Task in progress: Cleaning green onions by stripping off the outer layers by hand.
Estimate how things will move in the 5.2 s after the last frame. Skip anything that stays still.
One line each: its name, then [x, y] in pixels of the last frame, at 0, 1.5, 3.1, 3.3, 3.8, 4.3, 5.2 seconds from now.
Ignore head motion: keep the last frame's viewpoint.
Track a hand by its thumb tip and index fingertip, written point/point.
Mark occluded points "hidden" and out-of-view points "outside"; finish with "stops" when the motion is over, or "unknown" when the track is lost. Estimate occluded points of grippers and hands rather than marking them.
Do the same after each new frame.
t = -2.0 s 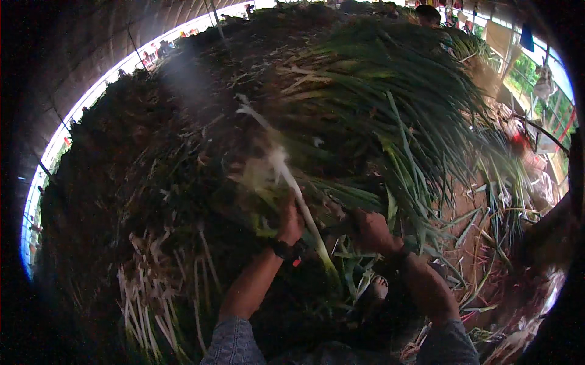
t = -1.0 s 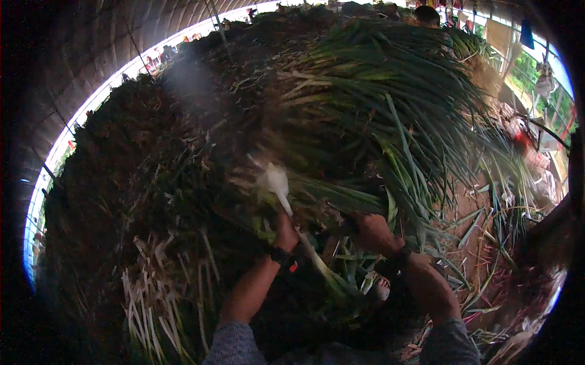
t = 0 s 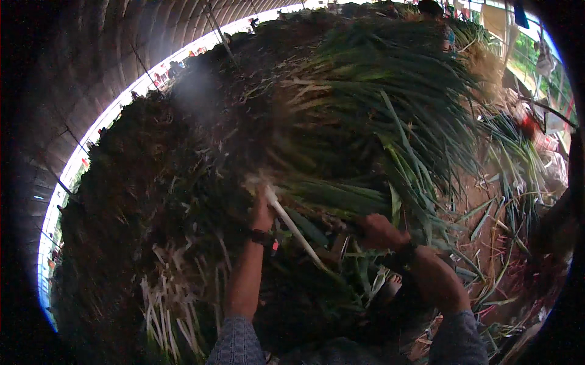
green onion with a thin white stalk: [297, 234] [301, 252] [319, 262] [300, 270] [253, 239] [136, 257] [212, 325]
long dark knife: [342, 225] [328, 226] [402, 142] [353, 187] [341, 231] [337, 252] [353, 245]
left hand: [260, 189]/[267, 186] [275, 217]/[275, 209] [323, 258]/[322, 254] [284, 231]/[289, 233] [212, 199]/[221, 193] [139, 218]/[136, 219] [306, 214]/[305, 211]
right hand: [355, 233]/[356, 225] [341, 243]/[337, 226] [377, 181]/[372, 176] [369, 209]/[366, 197] [363, 238]/[360, 228] [365, 262]/[362, 253] [378, 241]/[372, 228]

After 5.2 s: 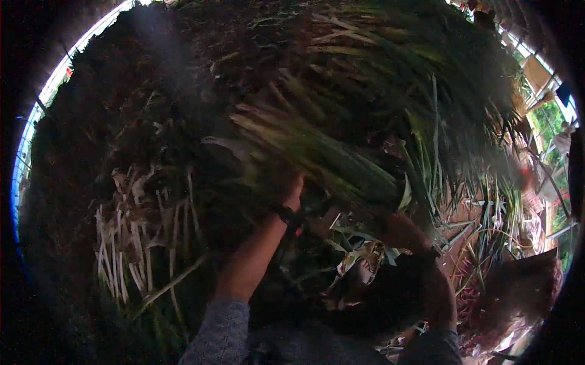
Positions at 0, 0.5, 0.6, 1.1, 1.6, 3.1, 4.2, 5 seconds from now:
green onion with a long white stalk: hidden hidden [315, 188] [321, 198] [315, 201] [321, 194] [324, 208] [320, 207]
long dark knife: [350, 225] [360, 223] [362, 222] [360, 225] hidden hidden hidden hidden
left hand: [302, 169]/[299, 165] [312, 182]/[311, 165] [302, 182]/[301, 168] [305, 188]/[311, 186] [308, 202]/[307, 185] [305, 180]/[305, 180] [321, 211]/[325, 210] [323, 212]/[328, 215]
right hand: [378, 230]/[375, 214] [391, 236]/[389, 220] [381, 237]/[380, 221] [373, 238]/[374, 229] [357, 221]/[358, 211] [370, 229]/[368, 216] [351, 214]/[350, 204] [345, 210]/[345, 198]

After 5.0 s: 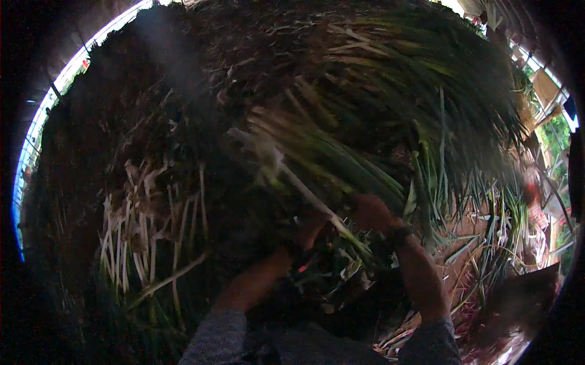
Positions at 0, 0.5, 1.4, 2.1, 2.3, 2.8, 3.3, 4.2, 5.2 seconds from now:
green onion with a long white stalk: [324, 211] [317, 209] [293, 174] [313, 189] [314, 193] [316, 195] [308, 209] [320, 199] [301, 213]
left hand: [327, 216]/[331, 219] [322, 208]/[330, 209] [284, 162]/[281, 146] [294, 178]/[285, 171] [315, 186]/[305, 181] [316, 185]/[304, 178] [300, 179]/[304, 179] [326, 173]/[330, 175] [310, 215]/[308, 201]
right hand: [348, 214]/[349, 203] [360, 218]/[357, 206] [374, 237]/[374, 227] [372, 231]/[370, 216] [377, 236]/[376, 218] [380, 239]/[379, 221] [385, 234]/[383, 222] [394, 226]/[391, 209] [385, 255]/[383, 241]

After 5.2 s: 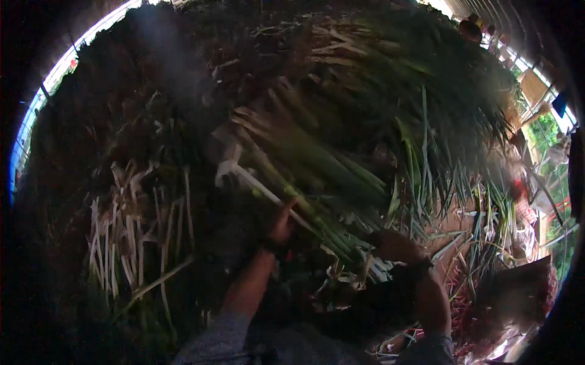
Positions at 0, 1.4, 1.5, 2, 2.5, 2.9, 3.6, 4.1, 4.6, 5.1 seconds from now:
green onion with a long white stalk: [289, 211] [288, 227] [283, 226] [292, 231] [275, 222] [277, 210] [267, 198] [282, 188] [281, 194] [284, 199]
green onion with a thick stalk: [297, 199] [302, 214] [298, 215] [309, 223] [296, 214] [297, 209] [295, 202] [307, 199] [305, 198] [308, 207]
long dark knife: hidden [365, 242] [362, 247] [343, 236] [323, 216] [325, 208] [328, 202] [342, 195] [334, 198] [345, 222]
left hand: [298, 213]/[296, 199] [296, 217]/[297, 208] [291, 214]/[291, 204] [306, 225]/[311, 224] [275, 207]/[281, 211] [274, 185]/[275, 185] [269, 171]/[269, 167] [284, 164]/[283, 162] [289, 176]/[290, 171] [287, 180]/[285, 169]
right hand: [373, 252]/[371, 238] [385, 265]/[382, 254] [383, 265]/[380, 256] [365, 255]/[367, 243] [342, 234]/[338, 218] [341, 226]/[338, 212] [343, 222]/[343, 210] [347, 214]/[350, 206] [345, 214]/[346, 204] [363, 237]/[363, 230]

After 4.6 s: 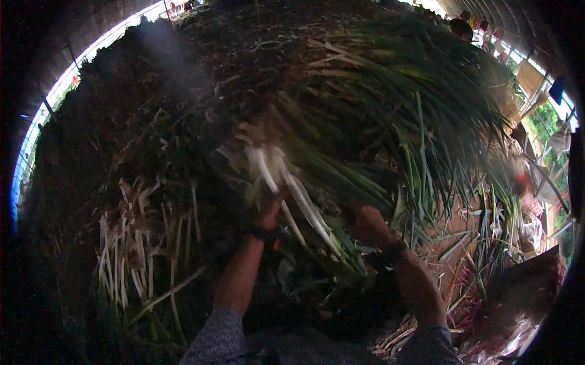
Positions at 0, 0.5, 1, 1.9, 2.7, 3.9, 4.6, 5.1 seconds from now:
green onion with a long white stalk: [283, 206] [286, 210] [286, 212] [290, 210] [291, 214] [293, 214] [298, 222] [286, 228]
green onion with a thick stalk: [306, 208] [311, 217] [308, 217] [308, 215] [310, 215] [309, 224] [307, 231] [294, 238]
long dark knife: [335, 206] [347, 229] [353, 235] [333, 204] [328, 199] [336, 186] [336, 112] [334, 101]
left hand: [289, 188]/[291, 184] [288, 192]/[286, 182] [283, 179]/[286, 177] [282, 177]/[291, 181] [301, 195]/[299, 196] [284, 161]/[286, 160] [298, 163]/[306, 175] [295, 165]/[301, 174]
right hand: [346, 222]/[346, 211] [365, 242]/[366, 236] [370, 248]/[369, 237] [344, 218]/[343, 206] [340, 218]/[340, 207] [348, 209]/[348, 193] [360, 147]/[360, 128] [363, 163]/[365, 138]

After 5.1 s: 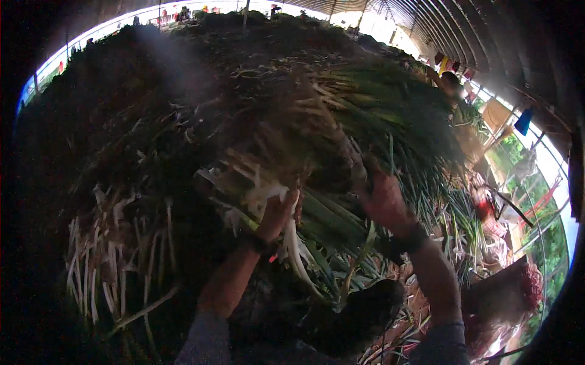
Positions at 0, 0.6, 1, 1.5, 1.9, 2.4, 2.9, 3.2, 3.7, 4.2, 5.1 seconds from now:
green onion with a long white stalk: [291, 248] [304, 253] [303, 252] [296, 243] [294, 249] [174, 182] hidden hidden hidden hidden hidden
green onion with a thick stalk: [298, 257] [311, 264] [309, 263] [306, 257] [304, 258] [204, 186] hidden hidden hidden hidden hidden
long dark knife: [343, 141] [342, 196] [346, 194] [346, 209] [346, 237] hidden hidden hidden hidden hidden hidden
peeled onion leaf: hidden hidden hidden hidden hidden [323, 253] [323, 253] [323, 253] [319, 246] [290, 219] hidden
left hand: [305, 193]/[308, 201] [319, 196]/[321, 207] [318, 202]/[318, 213] [298, 190]/[299, 189] [294, 197]/[296, 200] [156, 111]/[162, 108] [119, 257]/[106, 229] [217, 222]/[212, 191] [280, 231]/[293, 207] [230, 196]/[237, 183] [321, 222]/[317, 209]
right hand: [362, 196]/[364, 175] [365, 204]/[363, 184] [371, 202]/[366, 178] [367, 230]/[363, 213] [359, 259]/[360, 247] [358, 267]/[357, 255] [352, 258]/[352, 242] [355, 263]/[352, 248] [358, 268]/[358, 260] [355, 264]/[353, 251] [362, 257]/[364, 250]

